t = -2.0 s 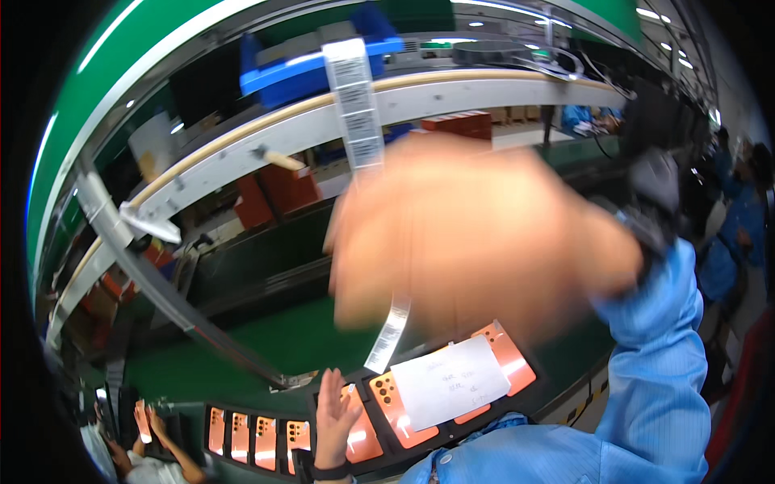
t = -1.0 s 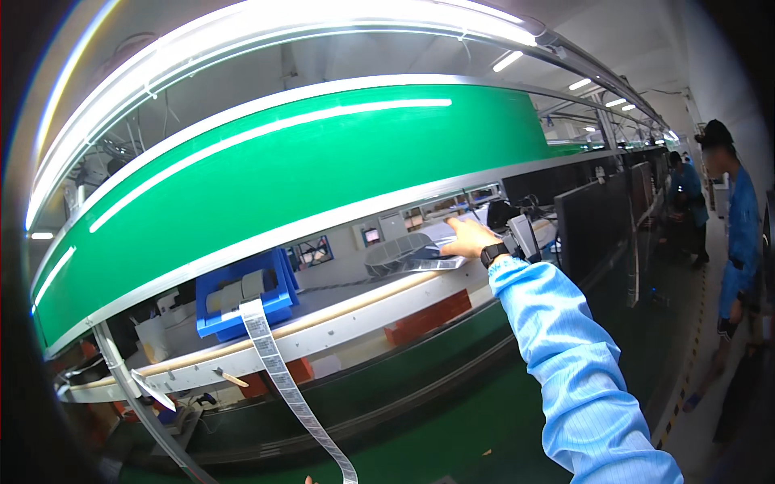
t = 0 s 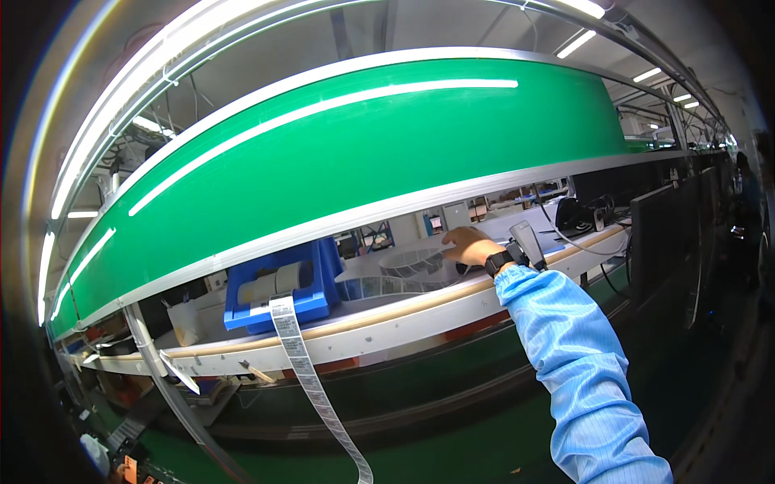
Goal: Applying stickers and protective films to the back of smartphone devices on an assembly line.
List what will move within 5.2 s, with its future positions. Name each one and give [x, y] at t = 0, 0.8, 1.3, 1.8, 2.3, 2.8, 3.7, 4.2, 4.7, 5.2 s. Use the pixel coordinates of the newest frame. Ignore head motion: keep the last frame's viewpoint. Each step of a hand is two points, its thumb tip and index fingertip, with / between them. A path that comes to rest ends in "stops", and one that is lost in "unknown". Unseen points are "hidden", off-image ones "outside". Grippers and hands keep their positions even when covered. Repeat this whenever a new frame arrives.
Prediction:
long white strip of barcode labels: [315, 391] [315, 391] [315, 391] [327, 412] [291, 459] [306, 481] outside outside outside [395, 479]
left hand: outside outside outside/[314, 466] outside outside outside outside outside outside outside
right hand: [445, 253]/[444, 241] [431, 234]/[433, 231] outside outside outside outside outside outside outside outside

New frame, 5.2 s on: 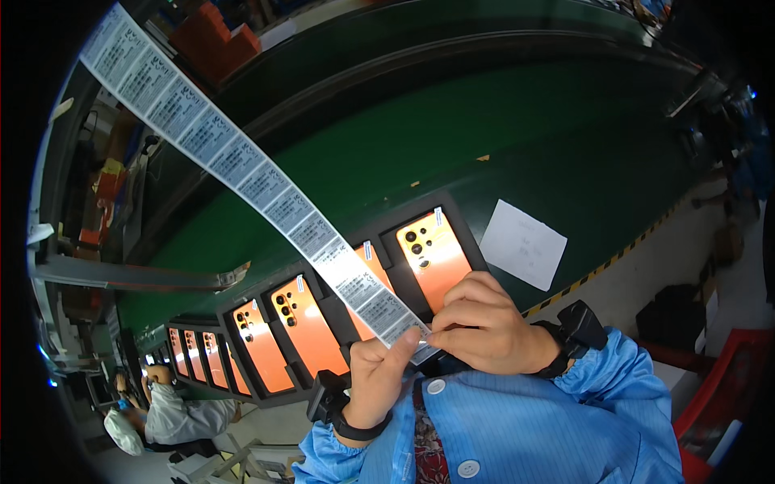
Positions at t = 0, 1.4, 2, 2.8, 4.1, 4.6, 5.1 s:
long white strip of barcode labels: [260, 184] [255, 141] [262, 171] [260, 141] [291, 151] stops
small barcode sticker: [423, 350] [503, 248] [502, 253] [500, 265] [502, 254] [451, 299] [450, 301]
small barcode sticker: [402, 330] hidden hidden [421, 207] [381, 184] stops
small barcode sticker: hidden hidden hidden [394, 199] [358, 179] stops
clear protective film with tab: [434, 258] [434, 258] [454, 277] [458, 283] [461, 296] [460, 337] [464, 339]
left hand: [411, 335]/[428, 338] [427, 236]/[422, 230] [428, 240]/[420, 237] [435, 226]/[421, 228] [440, 283]/[444, 271] [479, 380]/[481, 368] [487, 387]/[491, 370]
right hand: [443, 341]/[441, 340] [523, 248]/[526, 234] [521, 252]/[524, 243] [520, 263]/[524, 253] [521, 252]/[522, 243] [467, 294]/[465, 288] [455, 295]/[461, 290]

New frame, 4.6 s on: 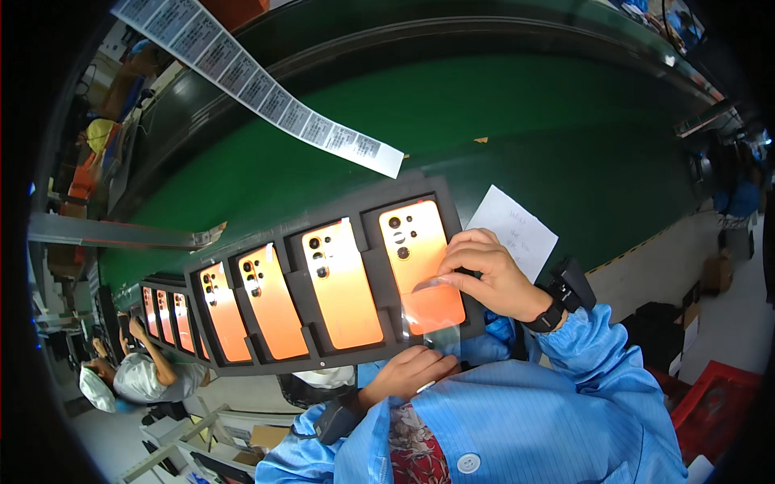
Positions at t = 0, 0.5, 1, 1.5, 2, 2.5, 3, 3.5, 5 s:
long white strip of barcode labels: [257, 90] [257, 90] [257, 90] [257, 90] [257, 90] [257, 90] [257, 90] [257, 90] [152, 125]
small barcode sticker: [366, 149] [366, 149] [366, 149] [366, 149] [366, 149] [366, 149] [366, 149] [366, 149] [330, 295]
small barcode sticker: [341, 139] [341, 139] [341, 139] [341, 139] [341, 139] [341, 139] [341, 139] [341, 139] [300, 257]
clear protective film with tab: [432, 327] [437, 329] [437, 324] [435, 326] [435, 327] [434, 326] [437, 332] [422, 275] [420, 263]
left hand: [448, 374]/[451, 362] [456, 383]/[462, 366] [453, 384]/[460, 366] [454, 384]/[460, 365] [453, 385]/[460, 366] [452, 384]/[459, 364] [455, 381]/[463, 363] [452, 387]/[465, 369] [322, 271]/[343, 268]
right hand: [445, 281]/[444, 275] [432, 280]/[439, 276] [433, 279]/[440, 273] [431, 281]/[438, 275] [431, 281]/[438, 275] [431, 280]/[438, 274] [430, 281]/[417, 242] [414, 263]/[404, 211] [351, 287]/[338, 267]

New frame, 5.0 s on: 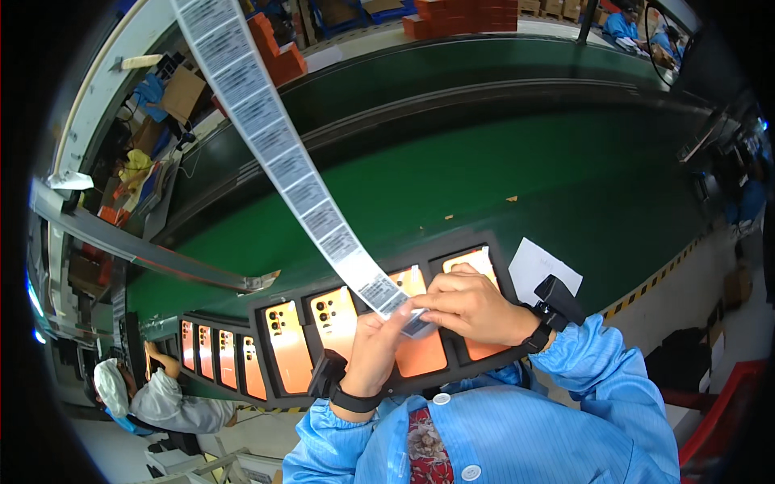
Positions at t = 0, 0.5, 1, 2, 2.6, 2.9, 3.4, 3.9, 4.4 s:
long white strip of barcode labels: [288, 167] [304, 165] [364, 151] [338, 162] [313, 143] [313, 148] [306, 186] [528, 248] [516, 233]
small barcode sticker: [412, 322] [389, 347] [459, 314] [469, 299] [480, 302] [478, 299] [468, 297] [413, 340] [428, 336]
small barcode sticker: [381, 294] [381, 321] hidden hidden hidden hidden hidden hidden hidden
clear protective film with tab: [415, 336] [415, 336] [415, 336] [420, 330] [416, 325] [414, 324] [422, 338] [433, 375] [435, 378]
left hand: [398, 306]/[415, 305] [385, 325]/[401, 322] [405, 288]/[412, 280] [417, 284]/[409, 281] [406, 280]/[403, 269] [412, 280]/[409, 276] [414, 332]/[414, 327] [465, 424]/[459, 416] [468, 429]/[461, 424]
right hand: [425, 318]/[415, 302] [416, 342]/[404, 336] [480, 315]/[482, 306] [485, 308]/[488, 301] [497, 308]/[502, 301] [496, 304]/[499, 298] [486, 300]/[485, 295] [425, 330]/[428, 325] [444, 324]/[446, 320]

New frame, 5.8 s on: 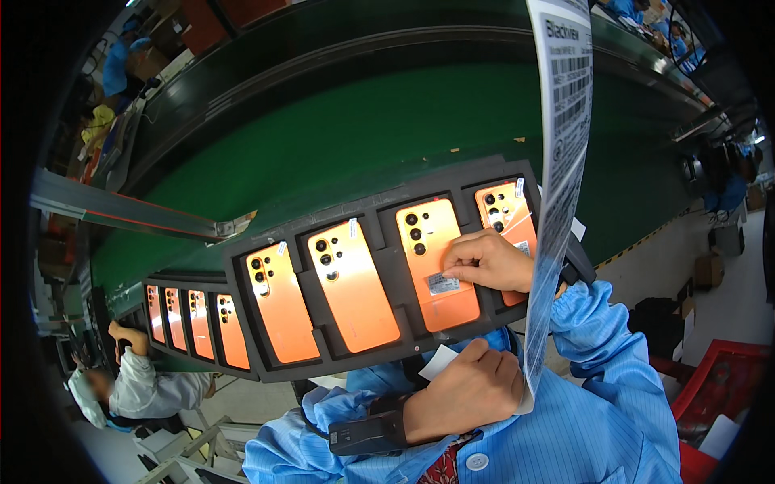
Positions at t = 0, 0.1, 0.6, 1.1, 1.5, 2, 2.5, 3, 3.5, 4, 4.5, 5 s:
long white strip of barcode labels: [563, 163] [561, 163] [548, 162] [555, 162] [568, 160] [569, 151] [461, 121] [413, 82] [319, 102] [316, 96] [334, 101] [292, 99]
small barcode sticker: hidden hidden hidden hidden hidden hidden hidden hidden [368, 279] [371, 303] [362, 304] [357, 312]
clear protective film with tab: [458, 332] [458, 331] [458, 332] [461, 331] [460, 331] [454, 328] [449, 295] [436, 287] [409, 275] stops
left hand: [504, 385]/[495, 381] [505, 385]/[496, 380] [504, 384]/[496, 378] [506, 385]/[497, 378] [506, 383]/[499, 376] [504, 382]/[495, 376] [489, 339]/[484, 332] [441, 222]/[450, 183] [383, 299]/[395, 263] [371, 284]/[397, 268] [348, 272]/[376, 260] [343, 278]/[366, 262]
right hand: [450, 272]/[452, 264] [450, 272]/[452, 265] [449, 272]/[451, 266] [451, 272]/[453, 266] [451, 273]/[451, 264] [450, 278]/[445, 251] [453, 217]/[446, 194] [491, 267]/[486, 258] [404, 292]/[386, 263] [392, 304]/[376, 288] [391, 303]/[369, 288] [383, 306]/[365, 299]

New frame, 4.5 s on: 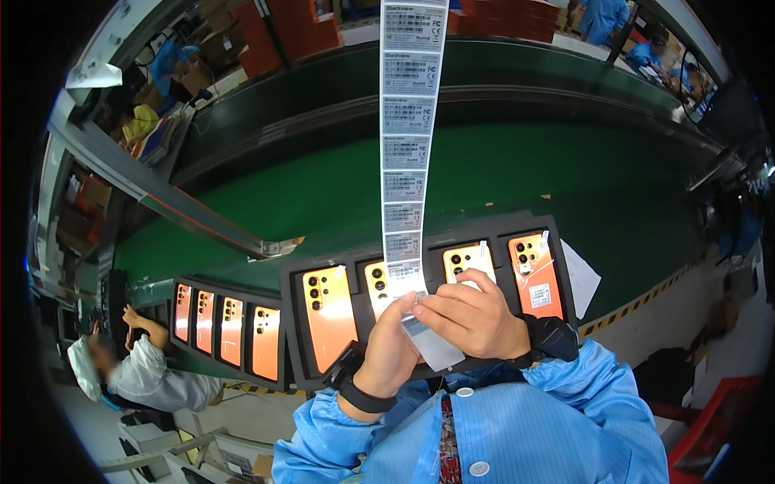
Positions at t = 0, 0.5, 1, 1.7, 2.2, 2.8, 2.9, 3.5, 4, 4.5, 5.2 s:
long white strip of barcode labels: [406, 152] [372, 145] [421, 136] [428, 142] [436, 142] [406, 161] [442, 170] [577, 178] [558, 196] [553, 195] [550, 193]
small barcode sticker: [413, 323] [408, 329] [477, 284] [495, 271] [502, 271] [497, 258] [465, 272] [405, 327] stops
clear protective film with tab: [379, 290] [393, 307] [404, 321] [402, 314] [401, 316] [407, 329] [406, 343] [413, 365] stops
left hand: [402, 296]/[426, 289] [398, 300]/[418, 290] [400, 272]/[411, 261] [398, 272]/[400, 266] [405, 272]/[400, 264] [395, 329]/[395, 321] [403, 362]/[404, 356] [465, 409]/[458, 406] stops
right hand: [439, 323]/[424, 308] [431, 326]/[420, 317] [492, 288]/[499, 272] [505, 270]/[510, 262] [515, 274]/[520, 266] [513, 258]/[512, 251] [478, 269]/[474, 266] [407, 319]/[411, 314] stops

